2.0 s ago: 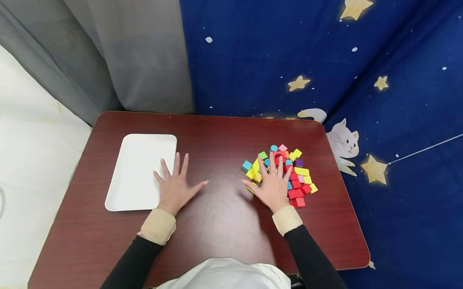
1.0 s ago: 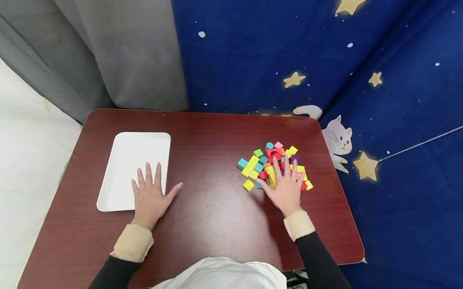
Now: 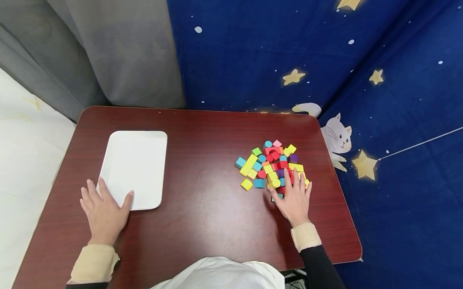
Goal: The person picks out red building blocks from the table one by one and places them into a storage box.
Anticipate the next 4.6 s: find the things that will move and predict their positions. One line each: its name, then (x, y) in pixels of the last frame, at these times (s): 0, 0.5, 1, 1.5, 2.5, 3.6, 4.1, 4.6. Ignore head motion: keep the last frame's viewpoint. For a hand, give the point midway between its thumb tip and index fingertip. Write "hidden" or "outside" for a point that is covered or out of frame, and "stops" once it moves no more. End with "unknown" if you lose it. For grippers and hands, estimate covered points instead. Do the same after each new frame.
left hand: (109, 187) (101, 192) (96, 192) (96, 186) (94, 185) (98, 184) stops
right hand: (275, 180) (282, 184) (282, 187) (281, 188) (279, 190) (280, 189) (283, 192) (272, 197)

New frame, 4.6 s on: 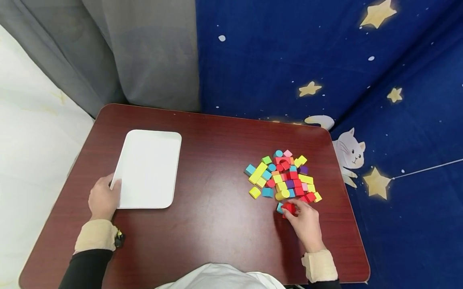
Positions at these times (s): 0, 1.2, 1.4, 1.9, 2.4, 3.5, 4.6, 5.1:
red cube block: (289, 208) (252, 198) (246, 195) (225, 193) (207, 193) (174, 198) (164, 196) (161, 191)
right hand: (281, 207) (244, 198) (238, 197) (216, 194) (199, 194) (165, 198) (156, 197) (155, 191)

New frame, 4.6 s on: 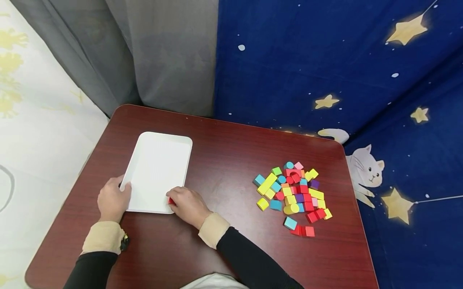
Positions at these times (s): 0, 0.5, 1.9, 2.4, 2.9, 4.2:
red cube block: (171, 201) (169, 195) hidden hidden hidden (172, 185)
right hand: (164, 201) (162, 195) (164, 189) (167, 188) (165, 188) (197, 193)

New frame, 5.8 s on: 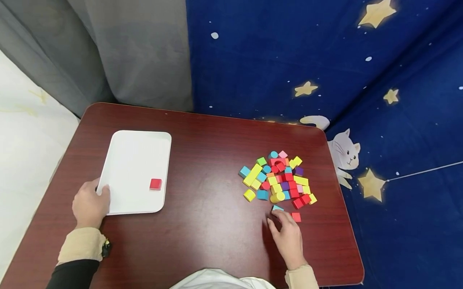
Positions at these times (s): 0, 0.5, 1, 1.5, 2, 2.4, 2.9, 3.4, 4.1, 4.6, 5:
red rounded block: (284, 218) (284, 218) (285, 216) (284, 216) (284, 216) (283, 216) (280, 222) (272, 222) (264, 225) (260, 225) (257, 225)
right hand: (266, 217) (277, 219) (280, 218) (279, 218) (279, 217) (280, 218) (277, 224) (269, 226) (261, 228) (257, 229) (254, 228)

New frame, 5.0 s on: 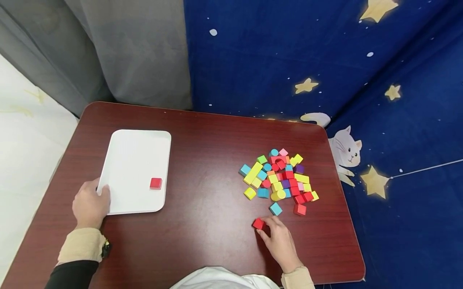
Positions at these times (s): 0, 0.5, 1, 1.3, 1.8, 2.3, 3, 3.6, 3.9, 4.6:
red rounded block: (258, 224) (247, 220) (229, 214) (216, 210) (192, 205) (178, 204) (150, 198) stops
right hand: (255, 227) (243, 223) (225, 218) (213, 213) (188, 208) (173, 205) (147, 200) (149, 201) stops

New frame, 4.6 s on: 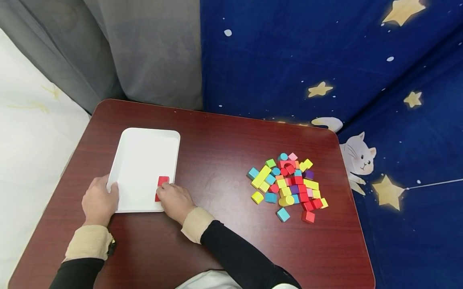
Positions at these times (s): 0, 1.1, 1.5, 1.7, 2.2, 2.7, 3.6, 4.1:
right hand: (158, 198) (158, 198) (158, 198) (158, 198) (158, 199) (155, 199) (174, 210) (190, 219)

